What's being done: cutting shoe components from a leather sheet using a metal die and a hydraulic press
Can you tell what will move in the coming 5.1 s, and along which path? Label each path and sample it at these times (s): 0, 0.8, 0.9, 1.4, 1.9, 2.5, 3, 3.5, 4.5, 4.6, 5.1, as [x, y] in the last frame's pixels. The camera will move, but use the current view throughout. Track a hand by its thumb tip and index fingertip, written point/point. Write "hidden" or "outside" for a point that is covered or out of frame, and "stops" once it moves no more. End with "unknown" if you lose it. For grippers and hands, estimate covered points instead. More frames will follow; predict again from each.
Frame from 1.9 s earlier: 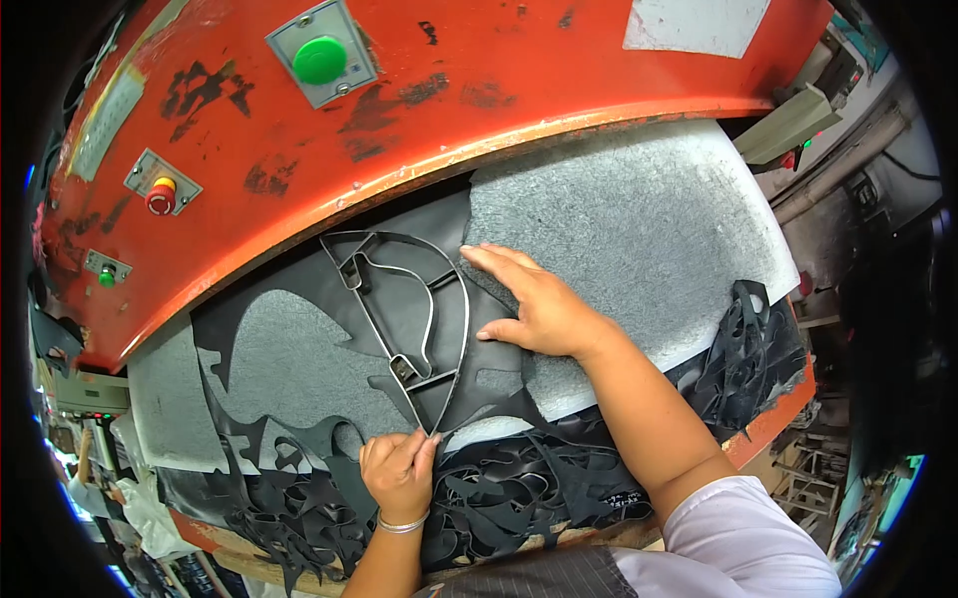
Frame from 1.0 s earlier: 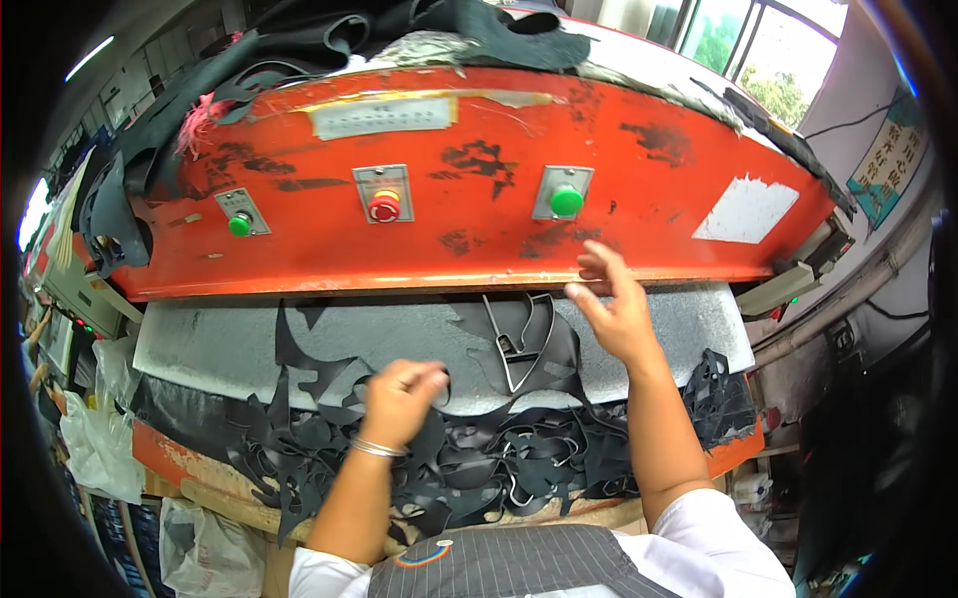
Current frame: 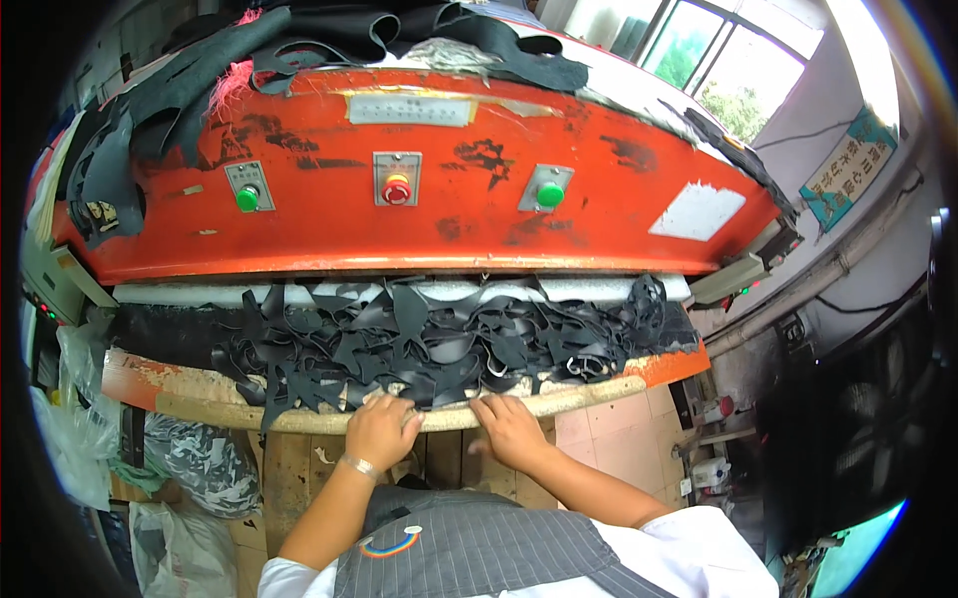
large curved metal cutting die: hidden [481, 191] [477, 189] [603, 223] [583, 281] [568, 286] [558, 285] [568, 288] [409, 188] [406, 188] [395, 184]
black leather sheet: [404, 299] [404, 299] [404, 299] [404, 299] [404, 299] [404, 216] [409, 215] [343, 222] stops
sliding press table with grey cutting board: [407, 296] [412, 260] stops
left hand: [419, 417]/[407, 408] [437, 219]/[434, 211] [438, 211]/[435, 197] [442, 218]/[439, 203] [389, 234]/[381, 233] [282, 204]/[278, 212] [295, 199]/[282, 204] [301, 205]/[295, 197] [429, 282]/[430, 271] [431, 286]/[436, 269] [424, 292]/[430, 267]
right hand: [471, 438]/[474, 405] [456, 240]/[473, 225] [455, 236]/[468, 224] [608, 249]/[613, 252] [614, 302]/[612, 295] [517, 325]/[543, 305] [532, 320]/[560, 317] [535, 318]/[567, 318] [431, 258]/[441, 229] [423, 256]/[433, 229] [403, 242]/[415, 217]

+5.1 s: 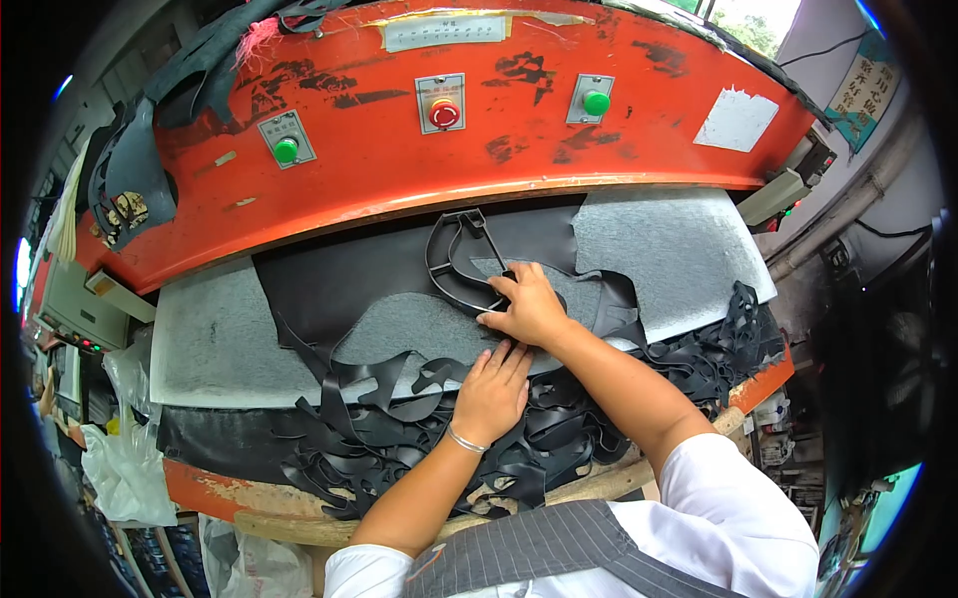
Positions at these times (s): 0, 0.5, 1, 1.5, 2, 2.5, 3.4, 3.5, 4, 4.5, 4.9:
large curved metal cutting die: [467, 263] [471, 266] [475, 268] [474, 264] [481, 263] [485, 256] [479, 268] stops
black leather sheet: [389, 266] [389, 266] [389, 266] [389, 266] [389, 266] [389, 266] [385, 253] [393, 247] [373, 264] stops
left hand: [525, 384]/[529, 353] [535, 443]/[538, 406] [389, 424]/[390, 396] [449, 300]/[440, 258] [452, 294]/[446, 253] [461, 288]/[450, 245] [459, 293]/[446, 254] [460, 294]/[448, 255] [453, 291]/[443, 253] stops
right hand: [486, 321]/[492, 281] [534, 335]/[540, 286] [549, 319]/[558, 283] [516, 323]/[526, 278] [533, 329]/[534, 283] [555, 311]/[547, 271] [590, 349]/[597, 343] [607, 373]/[607, 361] [547, 316]/[544, 273] [556, 317]/[543, 281] [554, 320]/[546, 284]

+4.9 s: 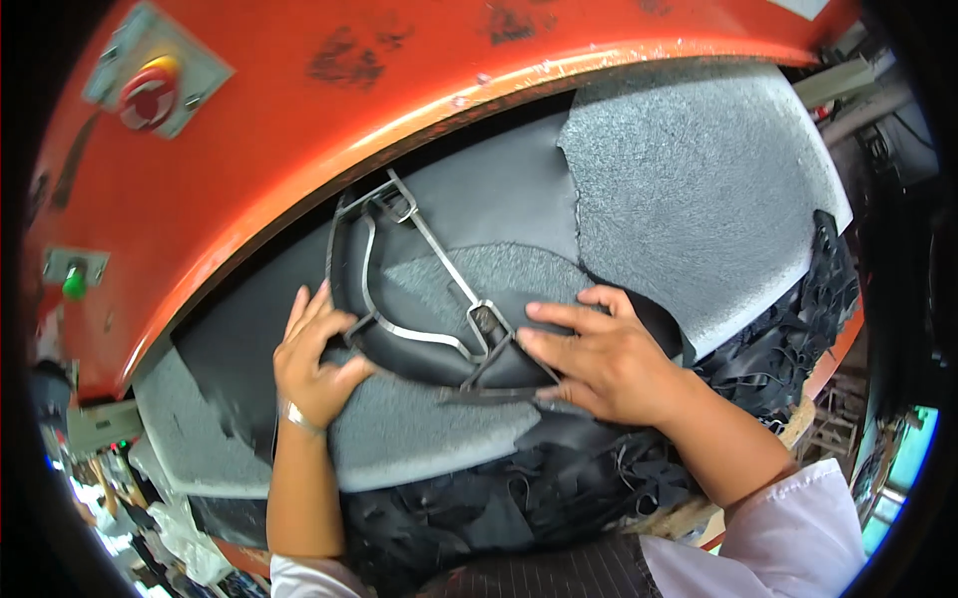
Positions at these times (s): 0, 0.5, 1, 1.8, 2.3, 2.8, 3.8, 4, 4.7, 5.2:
large curved metal cutting die: [424, 299] [445, 315] [481, 338] [481, 338] [481, 338] [396, 306] [635, 276] [832, 385] [337, 564] [314, 539]
sliding press table with grey cutting board: [486, 292] [453, 322] [421, 391] outside [451, 314] [452, 226] stops
left hand: [381, 356]/[347, 319] [397, 386]/[357, 342] [390, 467]/[327, 420] outside [492, 596]/[482, 592] [342, 441]/[313, 403] [364, 388]/[333, 342] [360, 383]/[330, 336] outside/[328, 592] outside/[310, 580]
right hand: [551, 395]/[527, 344] [547, 410]/[527, 357] [552, 451]/[563, 377] outside/[548, 586] [552, 574]/[548, 572] [424, 433]/[432, 365] [669, 458]/[683, 370] [789, 503]/[817, 426] outside [474, 578]/[473, 567]

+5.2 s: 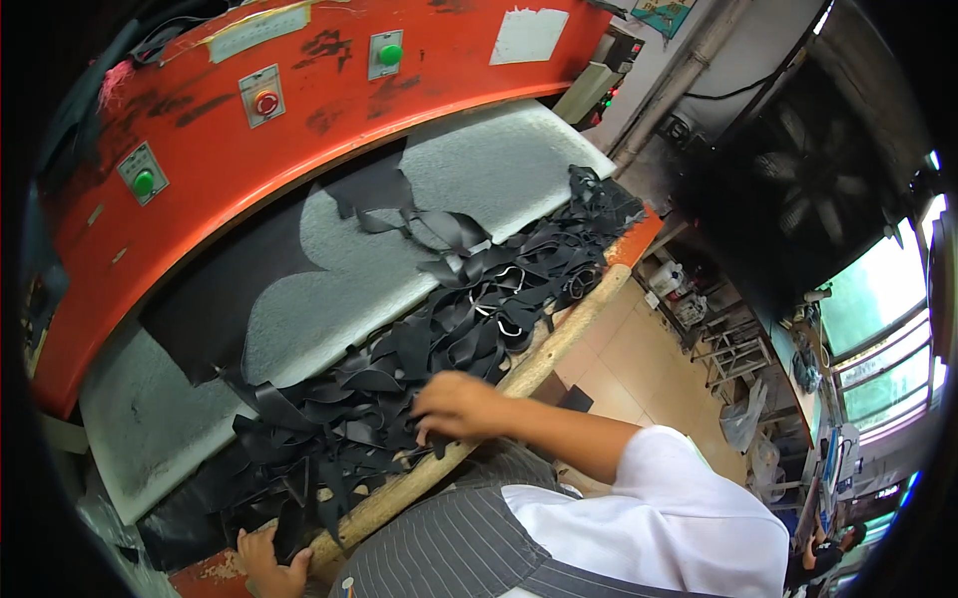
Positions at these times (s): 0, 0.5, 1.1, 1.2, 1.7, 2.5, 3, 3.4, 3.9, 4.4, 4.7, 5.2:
black leather sheet: [247, 269] [247, 269] [275, 258] [277, 258] [274, 407] [274, 407] [274, 407] [274, 407] [274, 407] [274, 407] [270, 301] [263, 282]
small metal cutting die: [578, 284] [594, 263] [612, 233] [602, 212] [476, 220] [482, 231] [484, 234] [484, 234] [484, 234] [484, 234] [476, 221] [534, 177]
sliding press table with grey cutting board: [344, 269] [344, 269] [344, 269] [344, 269] [344, 269] [391, 276] [385, 329] [385, 329] [356, 317] [348, 288] stops
left hand: [309, 554]/[275, 523] [448, 374]/[438, 354] [432, 274]/[432, 262] [437, 277]/[433, 254] [495, 280]/[473, 251] [482, 271]/[456, 242] [159, 416]/[166, 386] [403, 468]/[403, 495] [506, 433]/[473, 414] [443, 419]/[433, 413] [345, 329]/[347, 336] [303, 316]/[289, 307]
right hand: [426, 429]/[420, 413] [583, 286]/[580, 264] [612, 258]/[602, 233] [595, 237]/[587, 208] [484, 237]/[480, 221] [501, 251]/[494, 212] [514, 135]/[523, 112] [542, 323]/[548, 313] [550, 394]/[559, 372] [542, 292]/[538, 273] [476, 237]/[490, 212] [529, 182]/[540, 180]

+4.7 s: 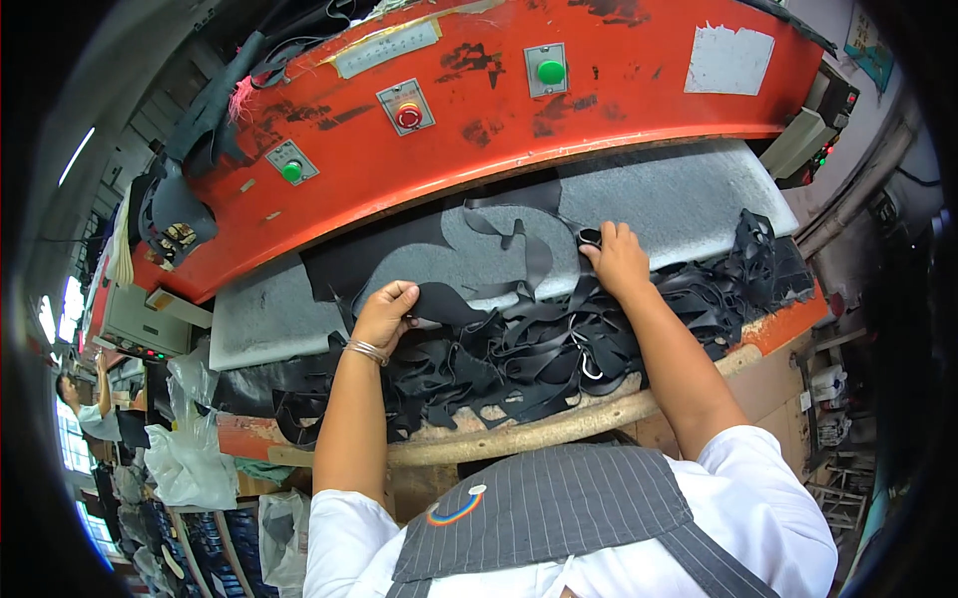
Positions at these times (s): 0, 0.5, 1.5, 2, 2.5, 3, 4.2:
black leather sheet: [389, 247] [400, 231] [378, 234] [378, 234] [378, 234] [378, 234] [401, 217]
small metal cutting die: [590, 238] [664, 210] [410, 262] [374, 283] [391, 282] [405, 281] [533, 380]
sliding press table with grey cutting board: [494, 250] [494, 250] [494, 250] [494, 250] [480, 293] [481, 282] [497, 263]
left hand: [417, 286]/[419, 291] [414, 267]/[405, 256] [404, 274]/[403, 265] [304, 216]/[306, 221] [413, 454]/[412, 448] [413, 448]/[410, 447] [339, 278]/[325, 274]
right hand: [580, 252]/[604, 232] [656, 213]/[673, 214] [427, 284]/[427, 247] [579, 78]/[631, 72] [530, 251]/[533, 227] [416, 285]/[431, 264] [549, 205]/[573, 190]

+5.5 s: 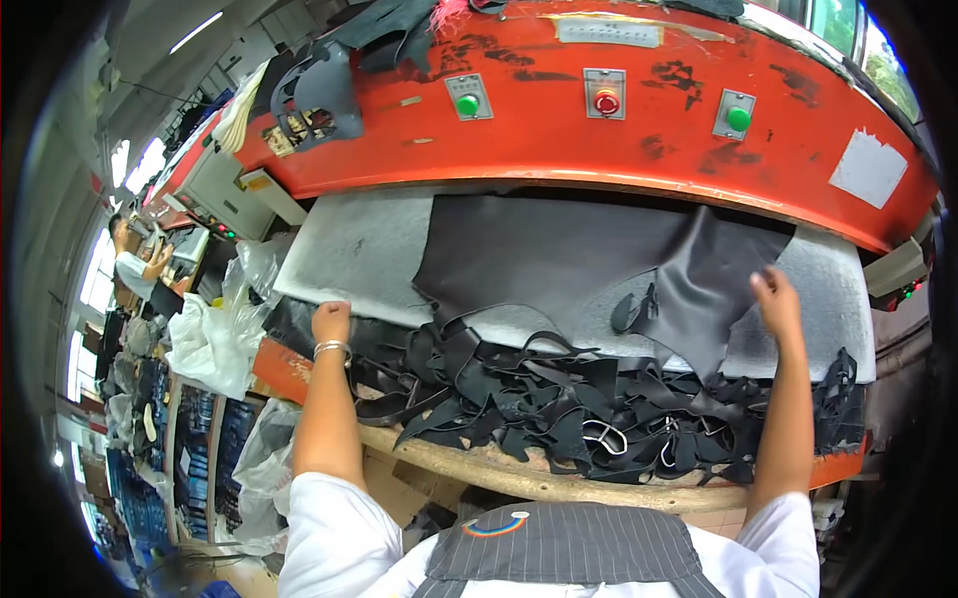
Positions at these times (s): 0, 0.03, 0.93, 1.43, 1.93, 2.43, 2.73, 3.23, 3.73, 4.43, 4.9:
large curved metal cutting die: [382, 396] [382, 396] [382, 396] [361, 386] [351, 272] [483, 272] [478, 270] [486, 269] [484, 276] stops
black leather sheet: [576, 254] [578, 251] [587, 262] [487, 242] stops
sliding press table with grey cutting board: [584, 277] [584, 277] [584, 277] [584, 277] [584, 277] [584, 277] [584, 277] [584, 277] [584, 277] [480, 355] [473, 314]
left hand: [347, 299]/[342, 307] [344, 306]/[339, 313] [346, 350]/[342, 350] [302, 400]/[299, 389] [396, 347]/[394, 324] [390, 307]/[392, 288] [424, 266]/[416, 234] [425, 265]/[420, 231] [418, 235]/[422, 228] [411, 452]/[409, 447] [407, 441]/[399, 439]
right hand: [748, 287]/[762, 277] [759, 264]/[773, 260] [758, 280]/[772, 268] [350, 426]/[348, 395] [357, 341]/[352, 305] [480, 318]/[472, 301] [496, 305]/[507, 251] [502, 306]/[523, 280] [738, 211]/[760, 209] [468, 494]/[469, 462] [473, 482]/[477, 458]

